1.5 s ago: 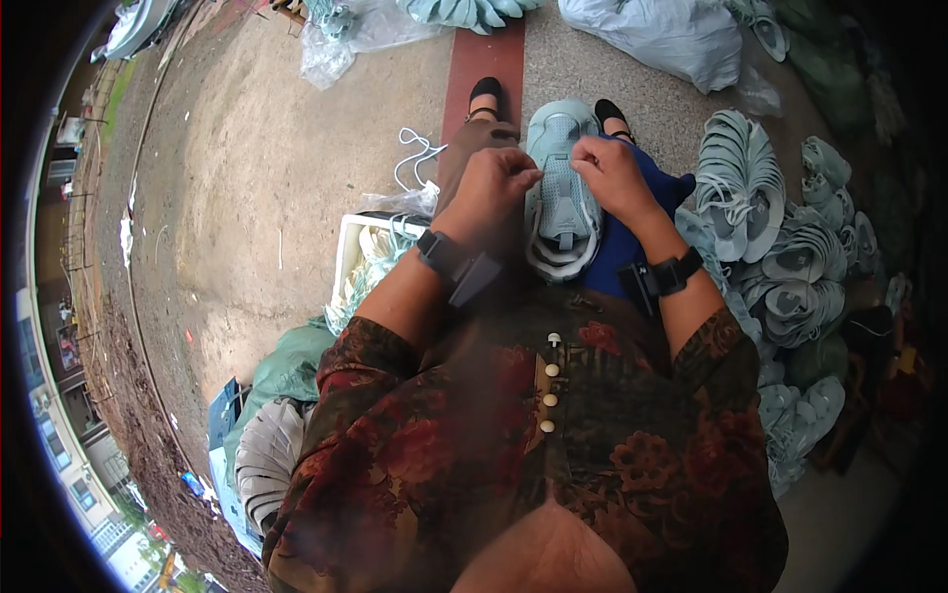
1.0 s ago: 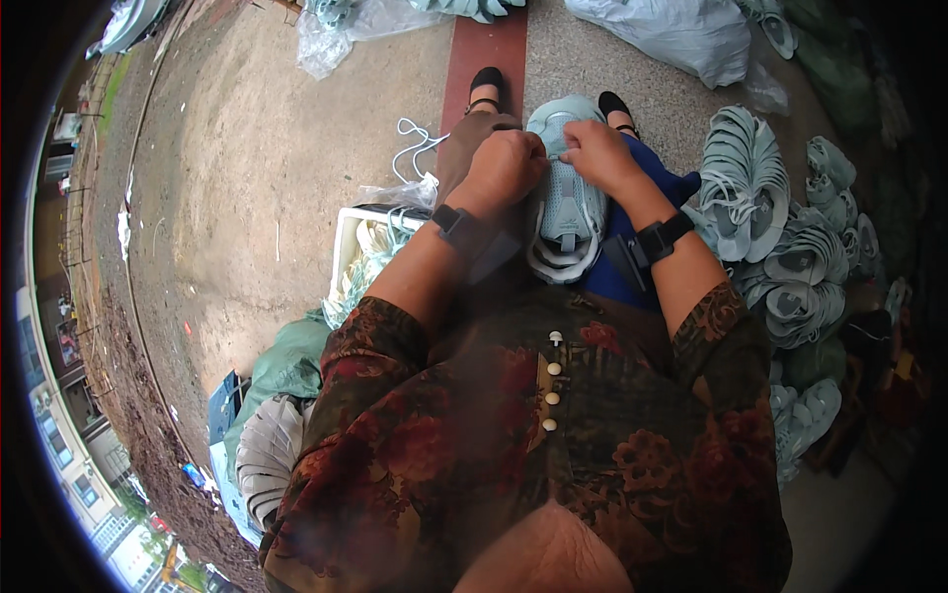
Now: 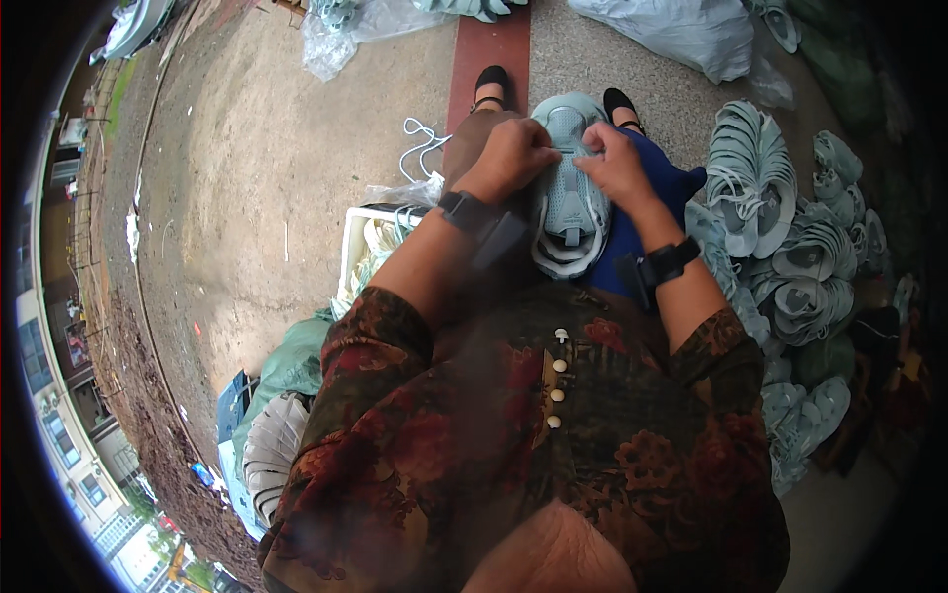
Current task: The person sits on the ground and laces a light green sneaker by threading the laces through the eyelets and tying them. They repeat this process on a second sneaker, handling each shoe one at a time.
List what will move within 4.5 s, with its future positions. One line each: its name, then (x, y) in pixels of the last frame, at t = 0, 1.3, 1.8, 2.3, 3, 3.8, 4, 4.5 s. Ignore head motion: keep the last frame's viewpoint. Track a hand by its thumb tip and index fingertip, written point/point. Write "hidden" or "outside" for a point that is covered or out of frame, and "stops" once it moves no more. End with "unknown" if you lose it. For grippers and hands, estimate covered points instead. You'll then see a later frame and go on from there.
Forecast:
left hand: (553, 153)/(548, 146) (562, 150)/(553, 147) (551, 156)/(548, 150) (483, 143)/(478, 141) (456, 152)/(458, 146) (242, 281)/(243, 280) (268, 284)/(266, 290) (451, 181)/(453, 192)
right hand: (580, 156)/(588, 144) (592, 153)/(586, 152) (618, 172)/(608, 137) (609, 159)/(604, 152) (714, 170)/(713, 174) (848, 334)/(846, 337) (832, 332)/(836, 336) (617, 173)/(624, 177)

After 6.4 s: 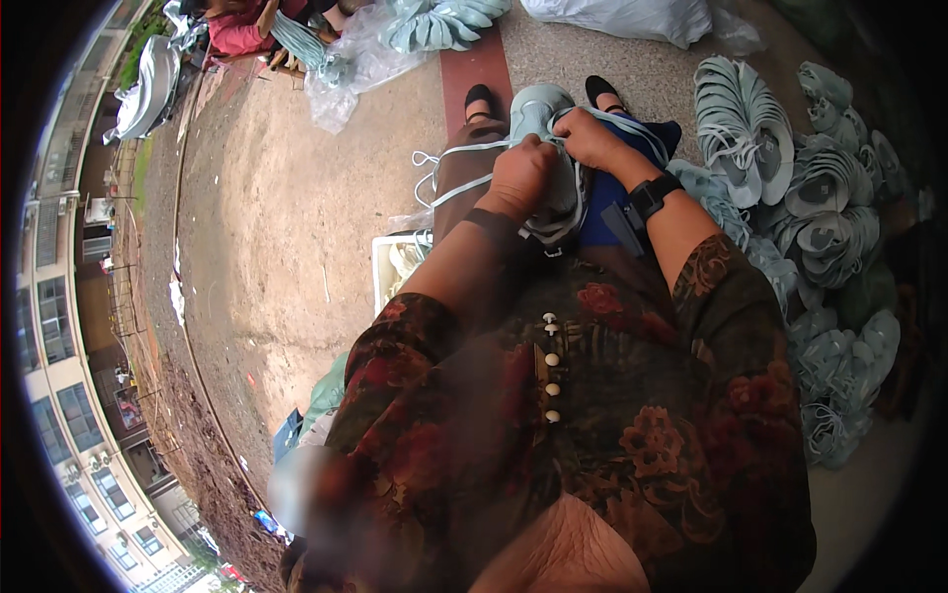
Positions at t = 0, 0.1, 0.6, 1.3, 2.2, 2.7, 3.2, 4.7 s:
light green shoelace: (548, 139) (549, 139) (546, 140) (525, 136) (531, 142) (532, 145) (540, 140) (542, 138)
left hand: (546, 159)/(546, 160) (545, 151)/(543, 152) (538, 178)/(534, 178) (519, 139)/(516, 137) (527, 142)/(521, 142) (530, 150)/(527, 146) (519, 157)/(518, 147) (541, 147)/(542, 144)
right hand: (568, 142)/(566, 143) (565, 146)/(562, 146) (569, 140)/(568, 136) (542, 150)/(535, 130) (538, 142)/(536, 139) (537, 149)/(541, 142) (562, 127)/(567, 132) (544, 153)/(541, 161)

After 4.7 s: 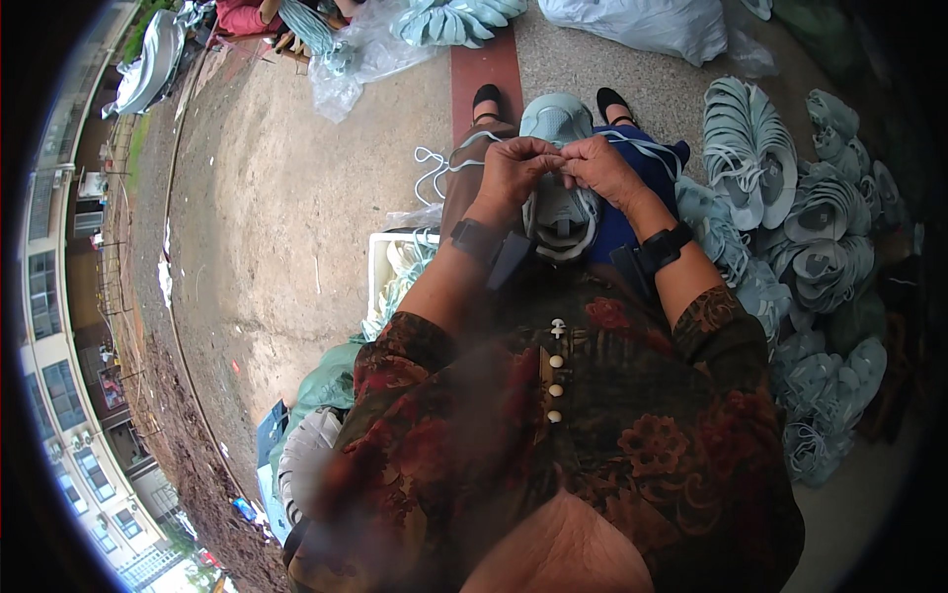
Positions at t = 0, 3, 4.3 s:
light green sneaker: (560, 187) (557, 172) (554, 162)
light green shoelace: (560, 150) (577, 160) (556, 194)
left hand: (558, 159)/(559, 156) (520, 131)/(519, 123) (584, 211)/(575, 207)

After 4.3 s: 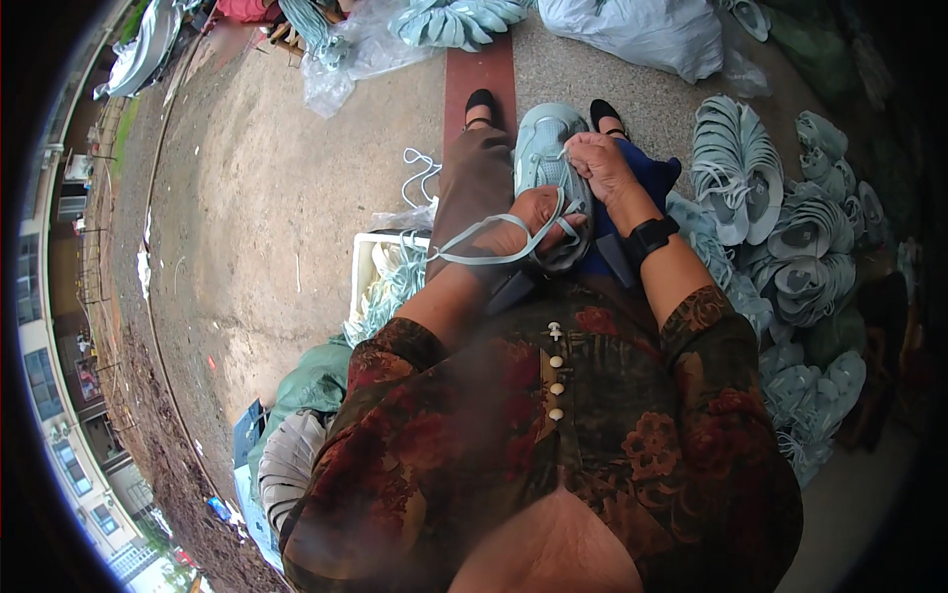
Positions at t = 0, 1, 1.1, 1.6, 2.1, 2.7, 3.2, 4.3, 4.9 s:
light green shoelace: (551, 205) (556, 209) (559, 211) (549, 228) (535, 229) (541, 242) (559, 182) (553, 159) (547, 156)
left hand: (578, 222)/(569, 218) (579, 223)/(568, 219) (585, 222)/(568, 219) (613, 268)/(576, 268) (601, 303)/(593, 291) (615, 315)/(603, 299) (574, 298)/(556, 283) (534, 179)/(531, 164) (515, 166)/(517, 167)
right hand: (566, 144)/(568, 151) (564, 161)/(562, 161) (558, 153)/(562, 157) (538, 144)/(562, 151) (582, 160)/(590, 166) (578, 182)/(578, 174) (601, 125)/(585, 134) (572, 185)/(574, 163) (575, 154)/(572, 154)

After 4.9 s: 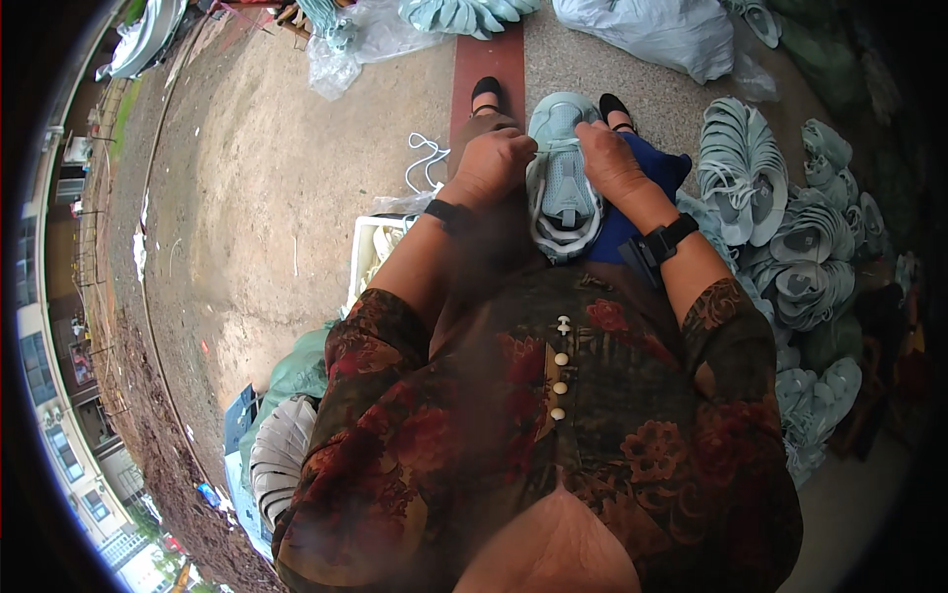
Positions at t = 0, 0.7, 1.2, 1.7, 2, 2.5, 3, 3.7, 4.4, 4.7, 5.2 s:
light green shoelace: (560, 144) (567, 149) (562, 150) (566, 146) (566, 144) (564, 148) (559, 145) (564, 145) (545, 144) (539, 146) (578, 147)
left hand: (527, 152)/(529, 153) (385, 197)/(386, 196) (314, 311)/(314, 311) (394, 245)/(395, 254) (525, 175)/(515, 181) (532, 166)/(526, 172) (534, 148)/(531, 156) (540, 148)/(533, 148) (542, 162)/(535, 159) (536, 164)/(538, 157) (561, 165)/(557, 162)
right hand: (588, 143)/(584, 143) (732, 206)/(730, 204) (796, 324)/(795, 327) (701, 229)/(704, 230) (593, 147)/(603, 152) (588, 148)/(602, 154) (581, 143)/(591, 149) (591, 161)/(588, 146) (556, 158)/(557, 155) (549, 159)/(549, 157) (626, 136)/(626, 143)

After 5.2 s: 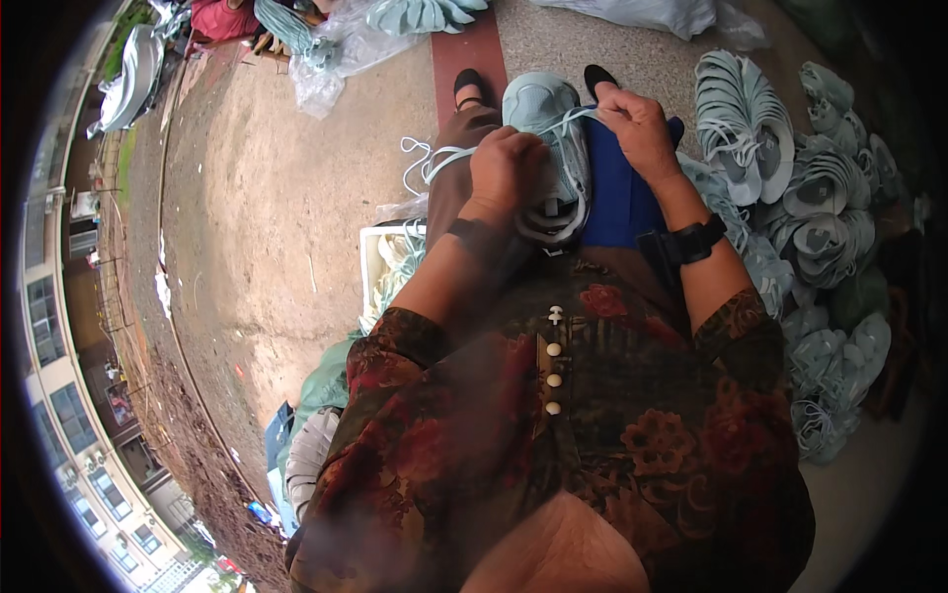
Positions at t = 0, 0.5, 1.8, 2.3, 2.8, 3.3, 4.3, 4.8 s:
light green shoelace: (552, 129) (569, 139) (538, 137) (545, 138) (546, 141) (538, 142) (533, 130) (536, 133)
left hand: (538, 151)/(535, 149) (497, 164)/(495, 166) (514, 143)/(512, 137) (519, 129)/(516, 144) (503, 133)/(493, 137) (523, 173)/(509, 149) (512, 151)/(508, 134) (435, 180)/(434, 175)
right hand: (600, 109)/(602, 116) (706, 131)/(711, 136) (559, 128)/(570, 143) (560, 123)/(571, 141) (594, 137)/(591, 129) (575, 167)/(578, 139) (561, 123)/(566, 120) (659, 140)/(659, 139)

